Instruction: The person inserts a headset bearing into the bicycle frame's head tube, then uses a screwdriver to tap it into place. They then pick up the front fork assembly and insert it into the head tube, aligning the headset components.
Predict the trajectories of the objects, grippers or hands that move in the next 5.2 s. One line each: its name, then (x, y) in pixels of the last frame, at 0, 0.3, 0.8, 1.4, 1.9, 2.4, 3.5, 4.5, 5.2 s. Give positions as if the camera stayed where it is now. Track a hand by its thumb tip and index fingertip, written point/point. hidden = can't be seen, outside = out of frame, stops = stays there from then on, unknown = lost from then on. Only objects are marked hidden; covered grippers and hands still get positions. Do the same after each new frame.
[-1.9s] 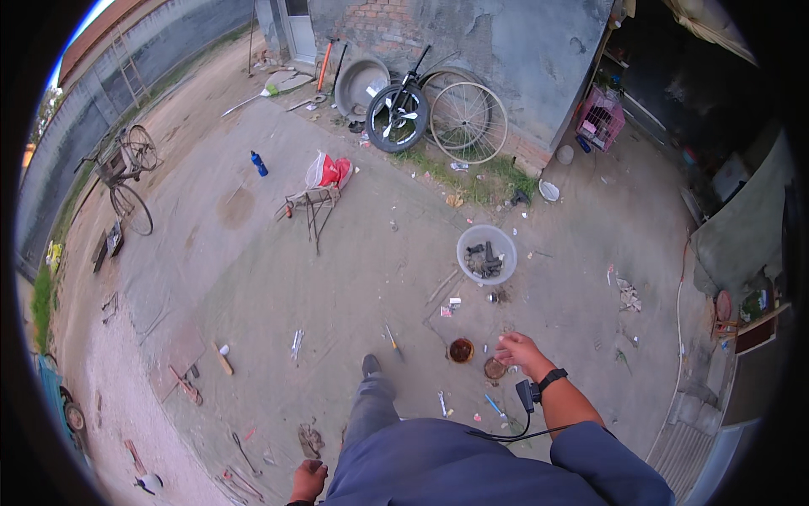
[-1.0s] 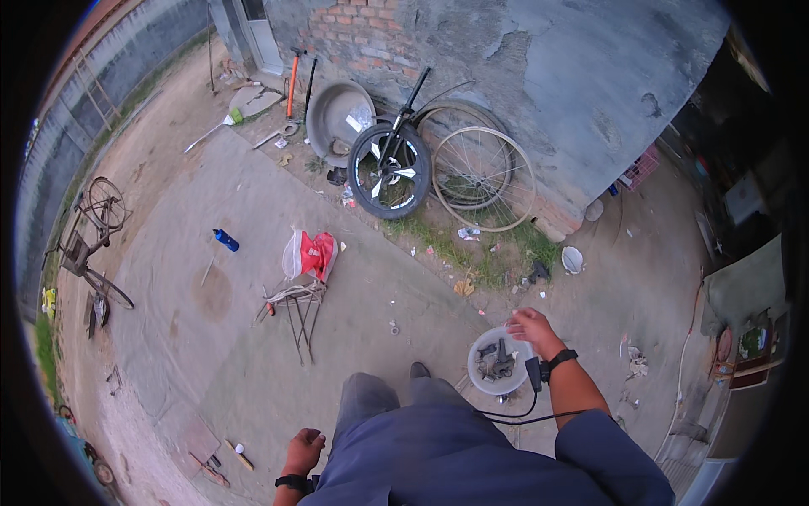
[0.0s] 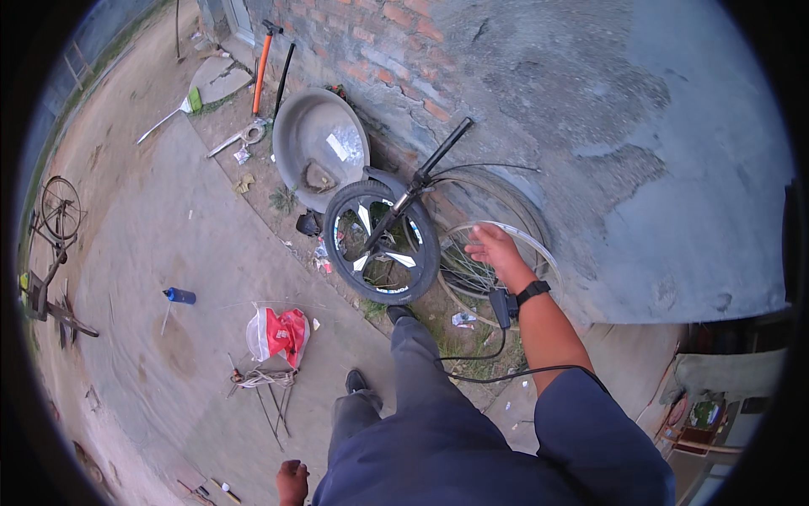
front fork assembly with black wheel and fender: (386, 228) (386, 228) (386, 228) (386, 234) (375, 241) (329, 283) outside outside outside
left hand: (304, 469)/(301, 464) (335, 461)/(332, 459) (353, 455)/(352, 456) (382, 474)/(383, 470) (402, 463)/(399, 463) (431, 474)/(430, 472) outside outside outside
right hand: (475, 229)/(472, 229) (453, 208)/(452, 212) (417, 190)/(416, 198) (412, 187)/(414, 193) (380, 216)/(380, 222) (318, 277)/(322, 270) outside outside outside

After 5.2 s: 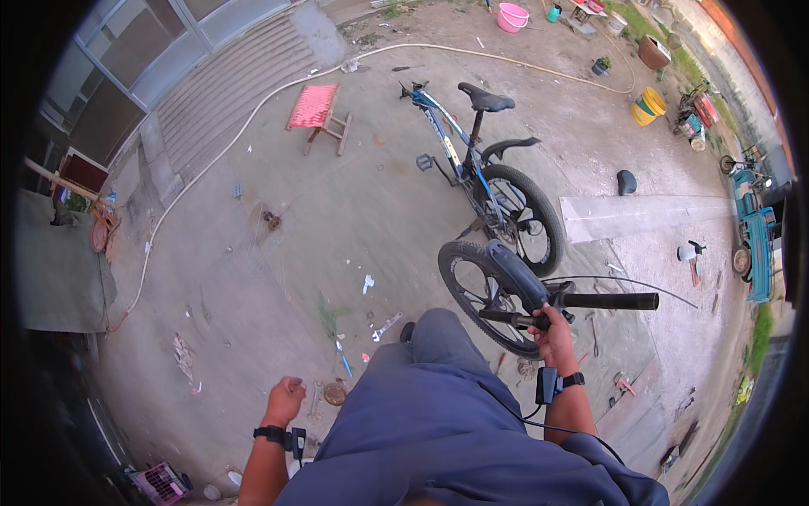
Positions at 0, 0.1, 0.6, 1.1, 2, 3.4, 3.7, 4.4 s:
front fork assembly with black wheel and fender: (508, 295) (501, 277) (463, 221) (438, 181) (411, 170) hidden hidden (376, 227)
left hand: (303, 386)/(300, 382) (287, 351)/(284, 347) (279, 240)/(278, 241) (267, 128)/(266, 130) (355, 59)/(357, 62) (378, 166)/(382, 161) (378, 169)/(378, 166) (382, 173)/(380, 170)
right hand: (548, 304)/(540, 311) (539, 287)/(531, 295) (486, 236)/(484, 242) (457, 197)/(450, 203) (393, 177)/(393, 184) unknown

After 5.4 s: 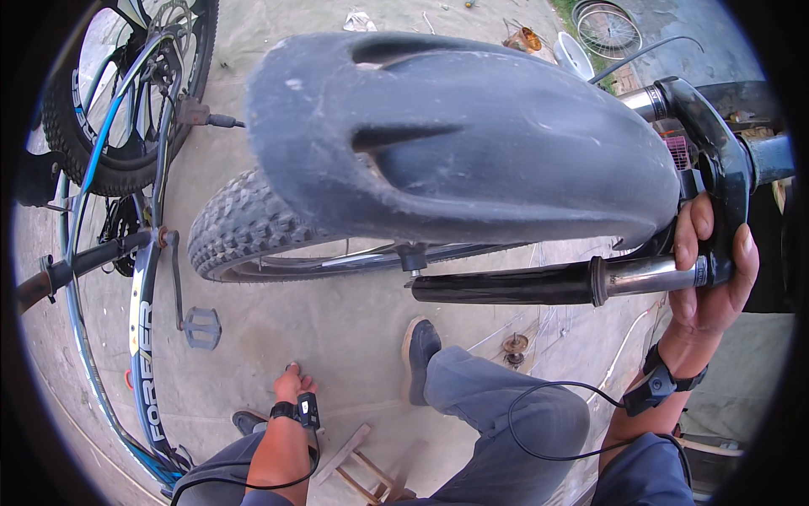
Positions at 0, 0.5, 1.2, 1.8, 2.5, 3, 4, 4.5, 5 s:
front fork assembly with black wheel and fender: (480, 196) (466, 201) (534, 428) outside outside outside outside outside outside
metal headset bearing ring: hidden hidden (190, 383) hidden hidden hidden hidden hidden outside
left hand: (293, 361)/(295, 367) (292, 360)/(293, 365) (188, 376)/(193, 366) unknown
right hand: (750, 223)/(702, 224) (753, 234)/(708, 231) (669, 397)/(620, 345) outside/(522, 492) outside outside outside outside outside

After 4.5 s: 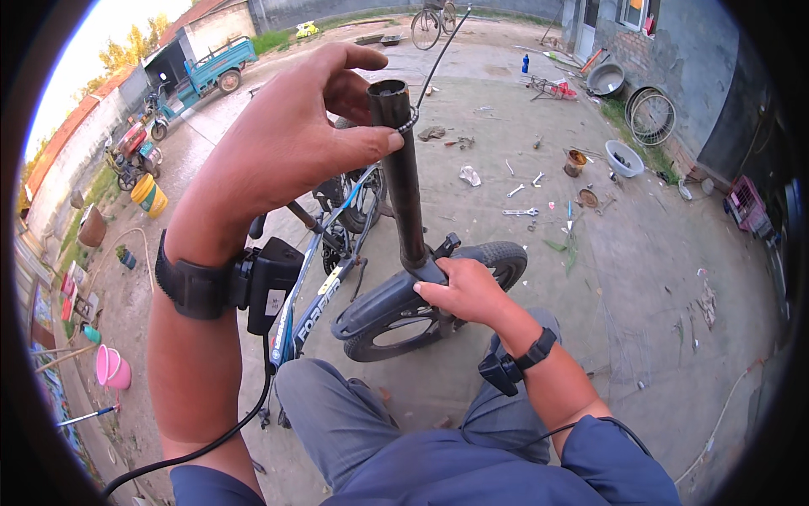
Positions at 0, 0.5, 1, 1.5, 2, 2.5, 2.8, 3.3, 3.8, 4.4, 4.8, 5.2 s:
front fork assembly with black wheel and fender: (423, 297) (427, 299) (422, 297) (425, 293) (430, 287) (433, 274) (441, 266) (449, 259) stops
metal headset bearing ring: (396, 121) (414, 259) (411, 259) (407, 258) (403, 253) (397, 245) (385, 228) (380, 215) (384, 214) stops
left hand: (383, 144)/(381, 70) (362, 196)/(358, 146) (399, 275)/(394, 244) (401, 273)/(398, 245) (397, 269)/(394, 246) (388, 259)/(386, 236) (377, 241)/(377, 215) (372, 220)/(371, 202) (378, 222)/(377, 204) (381, 219)/(378, 202) stops
right hand: (421, 288)/(438, 288) (422, 288)/(434, 285) (418, 290)/(431, 290) (413, 291)/(430, 290) (411, 289)/(429, 287) (412, 281)/(426, 277) (413, 270)/(424, 267) (414, 257)/(423, 257) (413, 256)/(420, 255) stops

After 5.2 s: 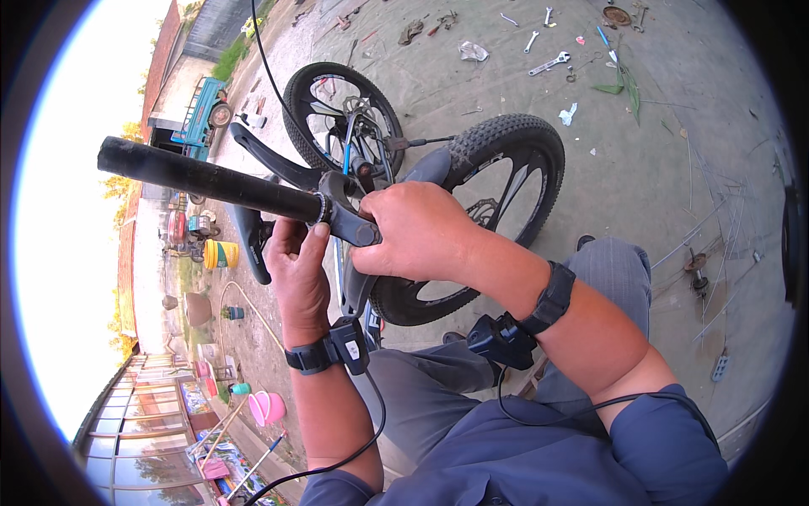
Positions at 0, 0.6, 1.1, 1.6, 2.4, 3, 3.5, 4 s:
front fork assembly with black wheel and fender: (422, 219) (420, 218) (420, 218) (419, 218) (421, 217) (433, 213) (456, 212) (455, 201)
metal headset bearing ring: (324, 209) (314, 207) (319, 207) (324, 208) (324, 208) (322, 209) (317, 204) (373, 127)
left hand: (323, 225)/(308, 197) (314, 223)/(298, 196) (317, 222)/(299, 193) (325, 224)/(306, 194) (325, 224)/(307, 195) (318, 226)/(307, 198) (314, 222)/(298, 192) (347, 248)/(330, 226)
right hand: (368, 249)/(384, 230) (368, 249)/(384, 230) (368, 250)/(386, 232) (367, 250)/(385, 231) (367, 248)/(384, 231) (364, 250)/(382, 231) (365, 244)/(383, 225) (403, 167)/(426, 160)

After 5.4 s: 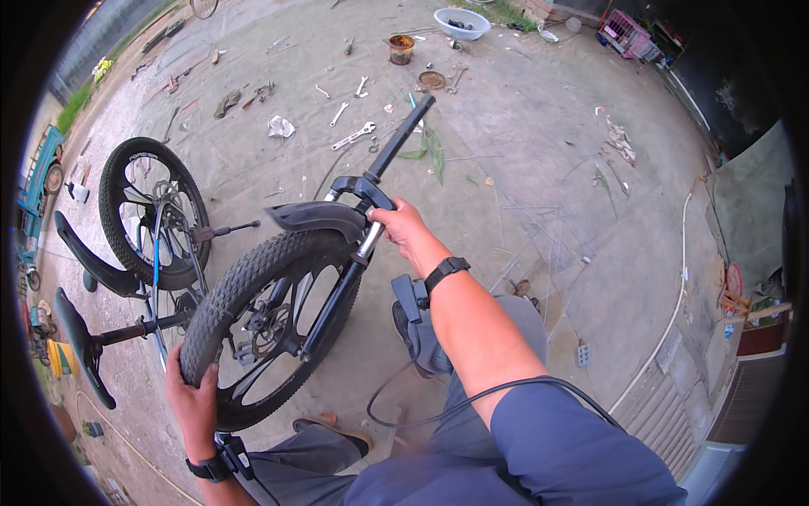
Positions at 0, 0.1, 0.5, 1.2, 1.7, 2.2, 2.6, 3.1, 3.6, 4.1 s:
front fork assembly with black wheel and fender: (291, 304) (289, 308) (289, 317) (286, 320) (285, 310) (261, 322) (240, 329) (236, 330) (255, 327) (255, 327)
left hand: (210, 369)/(183, 344) (208, 370)/(182, 345) (206, 376)/(177, 350) (204, 379)/(174, 347) (210, 356)/(181, 331) (195, 374)/(167, 352) (181, 384)/(155, 365) (183, 394)/(143, 368) (295, 414)/(285, 405) (329, 452)/(324, 440)
right hand: (369, 213)/(375, 208) (375, 220)/(381, 215) (386, 241)/(388, 242) (384, 251)/(387, 260) (356, 232)/(367, 192) (300, 259)/(288, 223) (273, 268)/(259, 233) (271, 272)/(253, 225) (347, 130)/(359, 103) (422, 154)/(428, 136)

